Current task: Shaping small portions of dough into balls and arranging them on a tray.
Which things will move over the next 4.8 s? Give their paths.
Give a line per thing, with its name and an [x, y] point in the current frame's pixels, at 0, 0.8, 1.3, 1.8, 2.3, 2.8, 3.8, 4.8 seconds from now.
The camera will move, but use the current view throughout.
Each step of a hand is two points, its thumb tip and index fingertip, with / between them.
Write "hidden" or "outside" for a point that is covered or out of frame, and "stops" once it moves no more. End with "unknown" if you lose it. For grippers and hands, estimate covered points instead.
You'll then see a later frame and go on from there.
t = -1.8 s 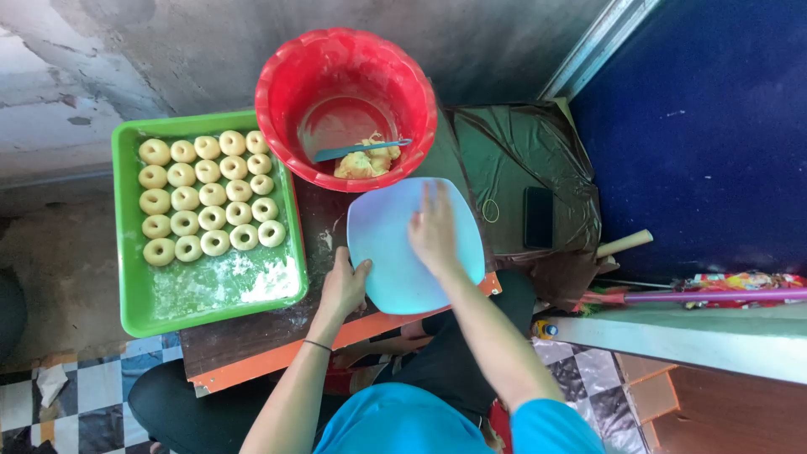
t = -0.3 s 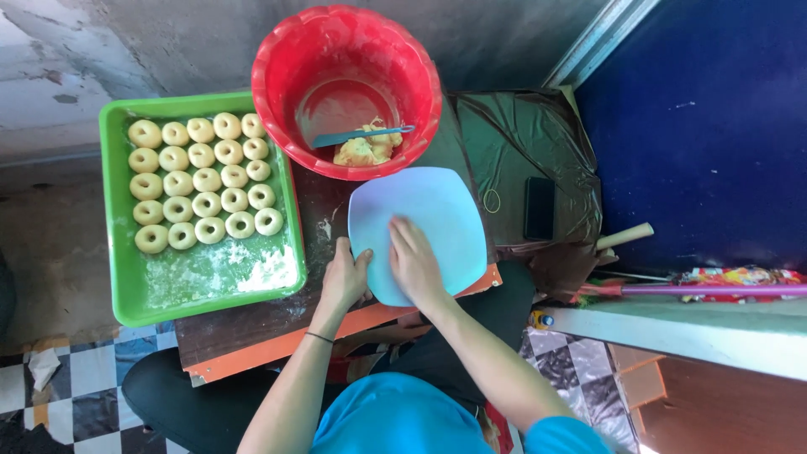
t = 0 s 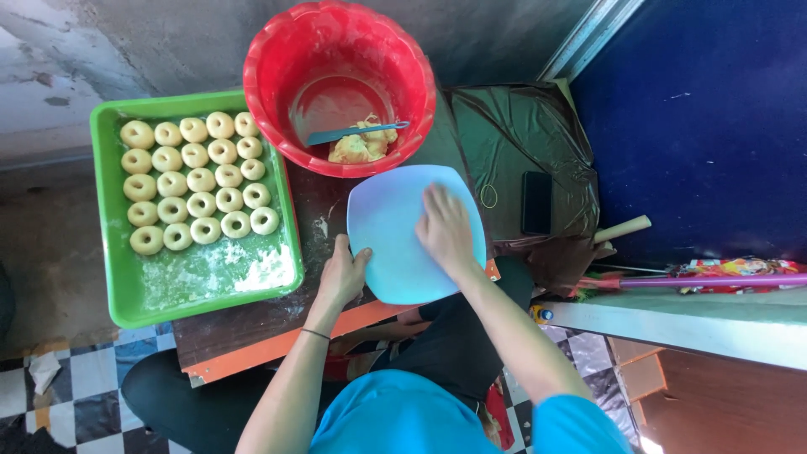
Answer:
right hand: [423, 213]/[423, 193] [404, 194]/[407, 181] [423, 209]/[427, 189] [419, 253]/[418, 236] [388, 260]/[382, 242] [385, 206]/[387, 183] [411, 252]/[407, 232] [384, 218]/[381, 197]

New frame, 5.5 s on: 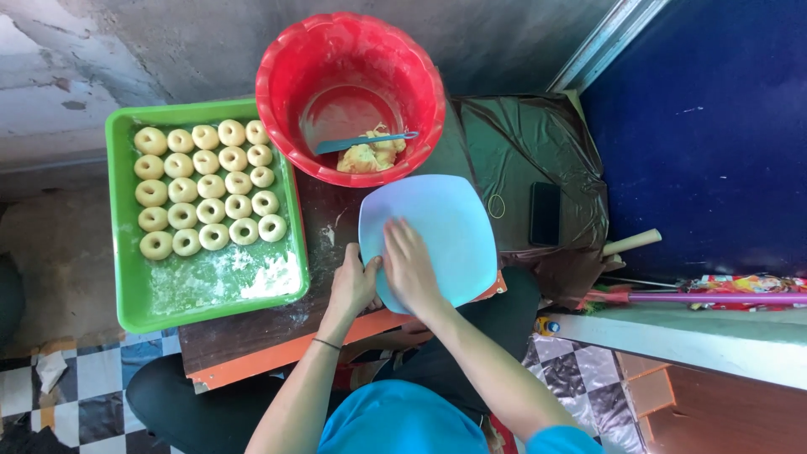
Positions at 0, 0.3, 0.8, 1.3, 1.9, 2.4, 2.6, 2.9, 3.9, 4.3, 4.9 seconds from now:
right hand: [385, 251]/[380, 228] [435, 227]/[438, 211] [417, 258]/[410, 246] [385, 250]/[380, 229] [395, 223]/[394, 203] [435, 206]/[445, 193] [398, 228]/[402, 210] [425, 262]/[430, 249] [403, 208]/[408, 200] [425, 255]/[427, 249] [413, 264]/[411, 248]

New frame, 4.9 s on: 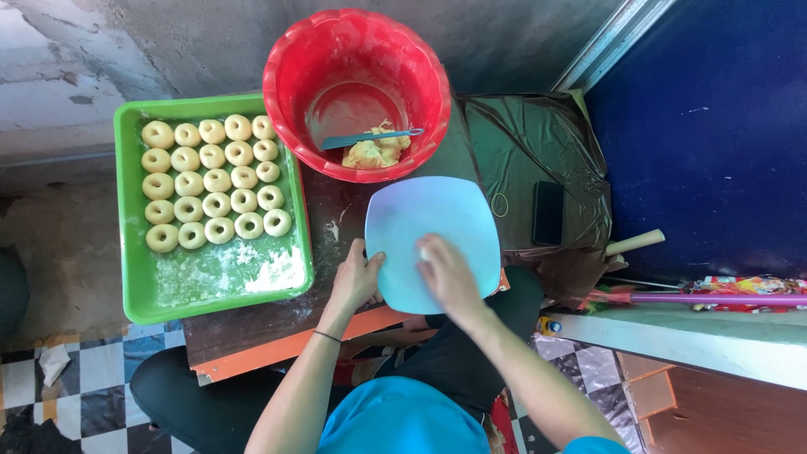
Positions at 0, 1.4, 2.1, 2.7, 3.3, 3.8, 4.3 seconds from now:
right hand: [417, 261]/[415, 245] [423, 256]/[427, 229] [417, 252]/[411, 233] [406, 265]/[404, 242] [391, 258]/[391, 235] [397, 211]/[399, 188] [441, 203]/[449, 184]

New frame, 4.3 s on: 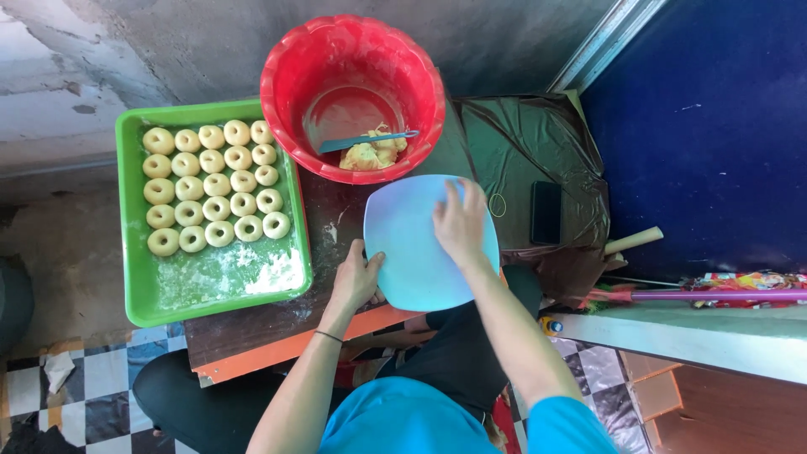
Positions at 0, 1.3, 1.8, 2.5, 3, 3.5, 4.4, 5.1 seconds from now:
right hand: [440, 202]/[447, 183] [406, 274]/[408, 259] [389, 227]/[390, 206] [395, 208]/[400, 190] [437, 229]/[439, 217] [422, 259]/[422, 253] [427, 210]/[433, 197] [416, 206]/[419, 187]

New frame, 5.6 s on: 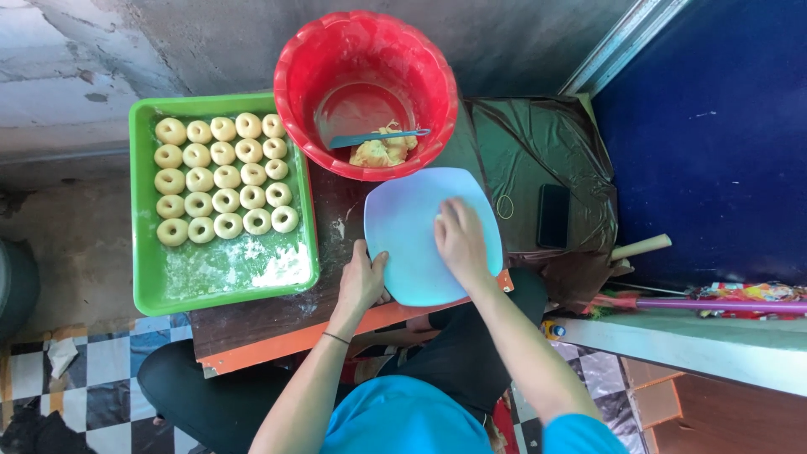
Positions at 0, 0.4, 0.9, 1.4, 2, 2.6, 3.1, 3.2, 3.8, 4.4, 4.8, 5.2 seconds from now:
small dough ball: hidden hidden hidden hidden [428, 254] hidden hidden hidden hidden hidden hidden [469, 227]
right hand: [439, 217]/[441, 204] [399, 263]/[397, 241] [402, 210]/[408, 191] [442, 216]/[447, 206] [417, 258]/[424, 234] [415, 273]/[416, 247] [412, 195]/[412, 172] [410, 214]/[409, 192] [428, 211]/[437, 203] [412, 210]/[421, 191] [422, 274]/[418, 253] [477, 233]/[470, 209]

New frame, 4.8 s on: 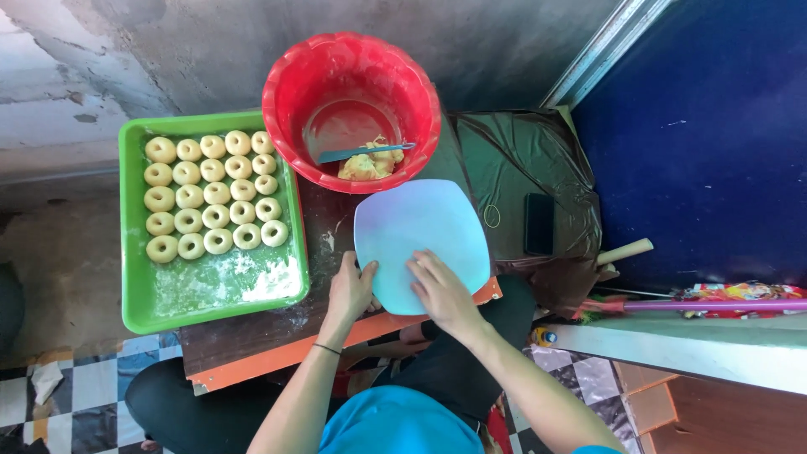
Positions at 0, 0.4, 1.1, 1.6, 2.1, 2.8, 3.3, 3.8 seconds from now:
small dough ball: hidden [453, 234] [452, 269] [453, 266] [438, 265] [436, 269] [435, 275] [428, 278]
left hand: [374, 264]/[363, 262] [381, 276]/[371, 253] [447, 286]/[443, 270] [433, 274]/[439, 247] [436, 280]/[442, 242] [434, 285]/[431, 253] [437, 287]/[433, 260] [435, 292]/[429, 266]
right hand: [411, 283]/[406, 263] [461, 241]/[454, 217] [473, 274]/[450, 245] [468, 278]/[473, 250] [457, 275]/[462, 266] [455, 272]/[454, 268] [454, 278]/[449, 271] [445, 279]/[442, 276]

